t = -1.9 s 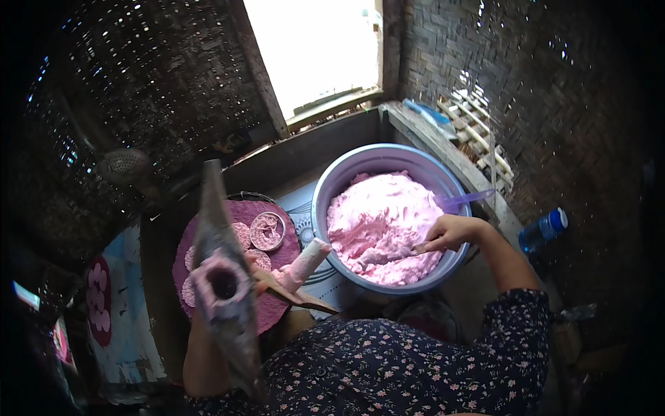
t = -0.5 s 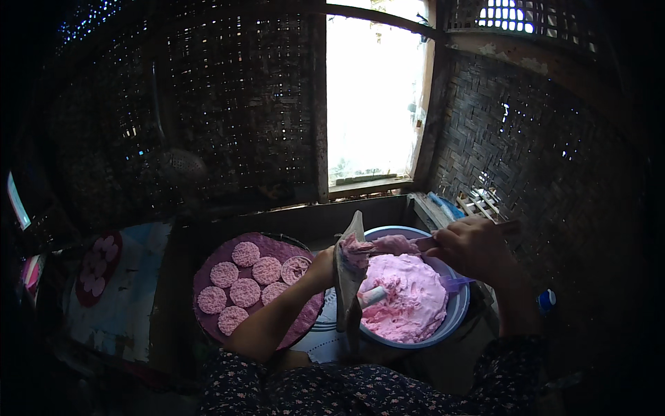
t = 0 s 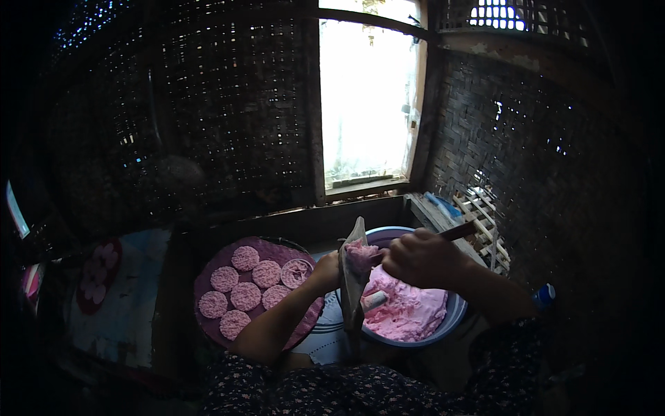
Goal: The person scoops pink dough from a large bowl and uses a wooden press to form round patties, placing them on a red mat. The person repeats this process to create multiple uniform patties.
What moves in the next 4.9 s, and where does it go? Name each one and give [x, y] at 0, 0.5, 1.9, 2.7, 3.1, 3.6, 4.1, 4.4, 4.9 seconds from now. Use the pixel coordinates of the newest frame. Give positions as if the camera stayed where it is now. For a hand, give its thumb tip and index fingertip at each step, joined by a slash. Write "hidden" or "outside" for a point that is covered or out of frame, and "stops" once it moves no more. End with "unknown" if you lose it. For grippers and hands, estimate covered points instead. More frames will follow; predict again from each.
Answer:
wooden press half with dough cylinder: [354, 262] [347, 226] [310, 222] [293, 246] [284, 243] [281, 240] [257, 245] [297, 237] [300, 247]
wooden press half with plunger: [359, 306] [369, 281] [355, 279] [371, 240] [305, 218] [289, 223] [279, 185] [312, 204] [309, 227]
wooden spatula: [431, 239] [406, 239] [413, 234] [408, 313] stops
left hand: [359, 271]/[354, 252] [362, 237]/[358, 215] [327, 228]/[332, 225] [307, 254]/[311, 233] [301, 261]/[295, 244] [293, 246]/[284, 233] [199, 215]/[202, 124] [243, 179]/[250, 158] [236, 212]/[248, 208]
right hand: [396, 262]/[399, 258] [414, 245]/[426, 240] [425, 256]/[434, 251] [384, 251]/[363, 225] [314, 275]/[309, 214] [301, 261]/[293, 217] [363, 208]/[305, 256] [356, 213]/[333, 245] [332, 232]/[335, 249]

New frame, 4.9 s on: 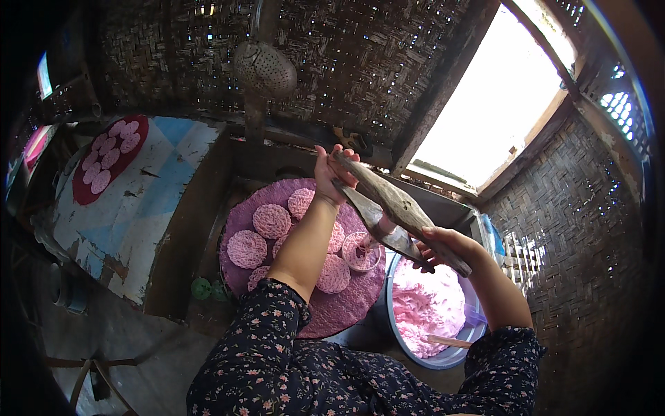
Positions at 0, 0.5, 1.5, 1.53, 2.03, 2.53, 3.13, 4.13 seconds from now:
wooden press half with dough cylinder: [379, 224] [386, 243] [374, 221] [374, 213] [276, 252] [182, 286] [182, 288] [182, 282]
wooden press half with plunger: [400, 208] [403, 222] [400, 205] [403, 200] [242, 243] [144, 283] [141, 285] [141, 278]
round ring mold: [362, 252] [362, 252] [362, 252] [362, 252] [360, 251] [359, 248] [360, 253] [372, 235]
left hand: [316, 146]/[336, 149] [317, 161]/[336, 164] [291, 134]/[338, 133] [296, 129]/[343, 133] [250, 236]/[271, 224] [194, 281]/[186, 269] [195, 283]/[182, 270] [199, 276]/[183, 264]
right hand: [426, 230]/[410, 242] [426, 245]/[415, 256] [432, 244]/[407, 243] [434, 241]/[408, 239] [378, 239]/[382, 238] [378, 243]/[382, 243] [382, 244]/[385, 246] [389, 239]/[394, 244]

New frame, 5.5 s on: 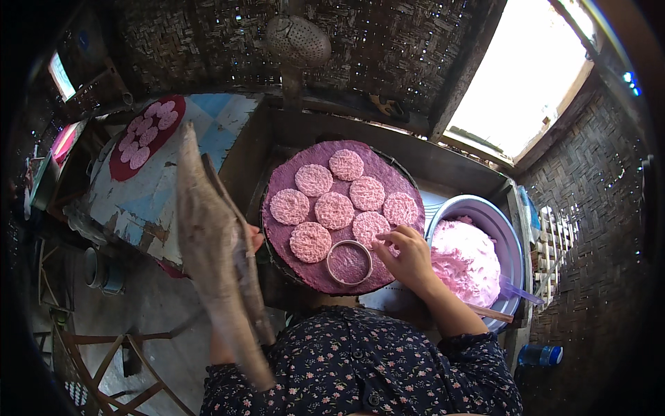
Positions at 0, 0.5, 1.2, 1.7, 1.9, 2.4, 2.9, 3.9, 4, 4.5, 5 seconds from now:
wooden press half with dough cylinder: [244, 255] [356, 234] [356, 252] [357, 232] [363, 242] [355, 249] [365, 193] hidden hidden hidden [278, 302]
wooden press half with plunger: [211, 244] [393, 205] [378, 227] [376, 214] [386, 228] [368, 233] [397, 189] [240, 297] [238, 298] [249, 295] [285, 297]
left hand: [250, 228]/[243, 220] [269, 139]/[329, 120] [266, 170]/[298, 170] [280, 154]/[305, 161] [287, 164]/[311, 177] [272, 166]/[299, 175] [281, 174]/[325, 147] [255, 305]/[247, 287] [254, 307]/[245, 290] [261, 307]/[254, 288] [274, 314]/[277, 303]
right hand: [378, 245]/[379, 240] [440, 231]/[388, 265] [411, 234]/[401, 270] [405, 227]/[408, 253] [412, 241]/[415, 264] [396, 251]/[403, 266] [414, 272]/[400, 252] [371, 252]/[377, 253] [374, 251]/[380, 252] stops

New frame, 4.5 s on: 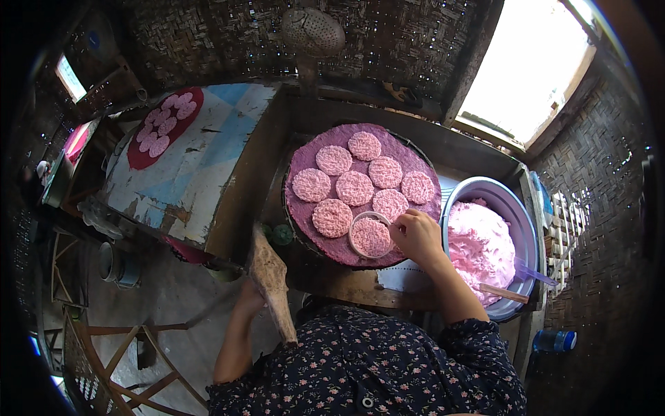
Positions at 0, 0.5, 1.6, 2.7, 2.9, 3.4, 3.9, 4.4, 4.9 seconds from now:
wooden press half with dough cylinder: hidden [298, 284] [312, 266] stops
wooden press half with plunger: [270, 276] [305, 279] [322, 264] stops
round ring mold: [371, 234] [372, 235] [370, 241] [370, 241] [372, 241] [475, 236] [492, 251] [490, 246] [422, 299]
left hand: [282, 288]/[275, 269] [294, 297]/[297, 286] [315, 271]/[301, 260] [294, 250]/[282, 247] [297, 246]/[288, 242] [473, 238]/[472, 238] [477, 259]/[482, 257] [476, 261]/[480, 261] [403, 301]/[409, 303]
right hand: [395, 227]/[400, 230] [395, 227]/[400, 230] [396, 231]/[402, 235] [395, 235]/[401, 242] [403, 231]/[409, 238] [491, 234]/[494, 236] [488, 262]/[485, 257] [495, 243]/[486, 241] [481, 258]/[484, 261]

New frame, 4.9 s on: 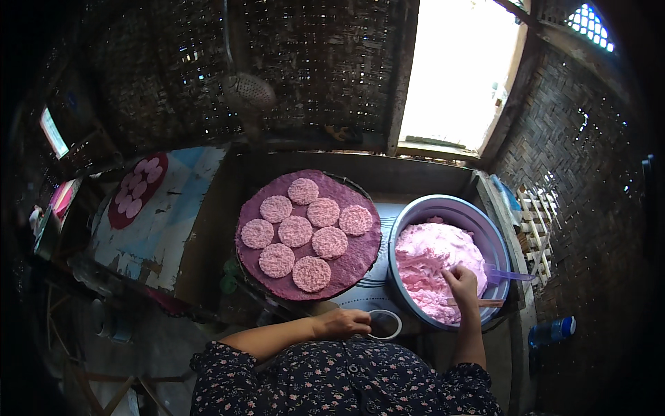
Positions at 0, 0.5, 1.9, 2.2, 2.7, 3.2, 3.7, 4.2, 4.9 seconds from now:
round ring mold: [383, 324] [369, 292] stops
round purple mat with patties: [308, 235] [308, 235] [308, 237] [311, 237] [314, 237] [321, 231] [199, 178] [182, 183] [167, 182]
left hand: [365, 329]/[371, 330] [347, 323]/[359, 312] [247, 215]/[241, 204] [249, 215]/[242, 203] [254, 212]/[254, 197] [257, 199]/[268, 186] [157, 169]/[162, 161] [140, 185]/[139, 182] [169, 286]/[155, 294]
right hand: [440, 274]/[445, 276] [377, 232]/[382, 225] [333, 286]/[340, 258] [332, 288]/[341, 261] [377, 252]/[391, 244] [391, 227]/[386, 204] [239, 149]/[236, 133] [226, 161]/[225, 151] [183, 213]/[189, 211]

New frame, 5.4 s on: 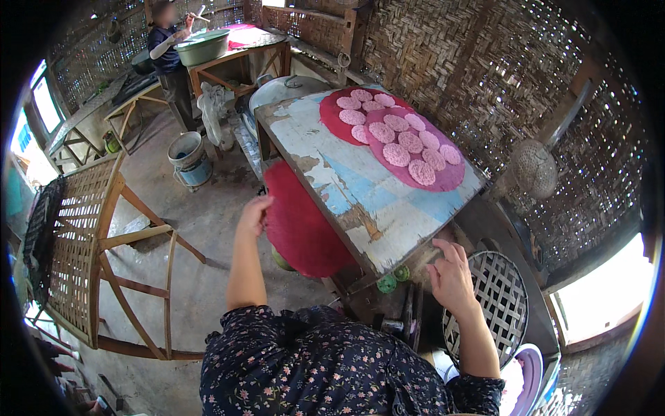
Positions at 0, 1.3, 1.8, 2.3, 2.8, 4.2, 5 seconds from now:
wooden press half with dough cylinder: [405, 320] [405, 320] [396, 325] [387, 323] [373, 322] [497, 340] [488, 333]
wooden press half with plunger: [418, 317] [418, 317] [403, 328] [395, 326] [375, 311] [502, 331] [489, 323]
round ring mold: hidden [461, 376] [461, 376] [461, 376] [443, 378] [481, 349] [481, 349]
round red mat: [301, 224] [480, 309] stops
left hand: [270, 200]/[271, 200] [412, 290]/[404, 285] [386, 324]/[378, 314] [384, 330]/[379, 315] [373, 324]/[373, 303] [499, 246]/[526, 258] [482, 242]/[507, 258]
right hand: [430, 271]/[432, 260] [507, 331]/[522, 321] [513, 336]/[529, 327] [508, 363]/[510, 366] [435, 383]/[436, 380] [517, 356]/[495, 375] [508, 350]/[494, 359]

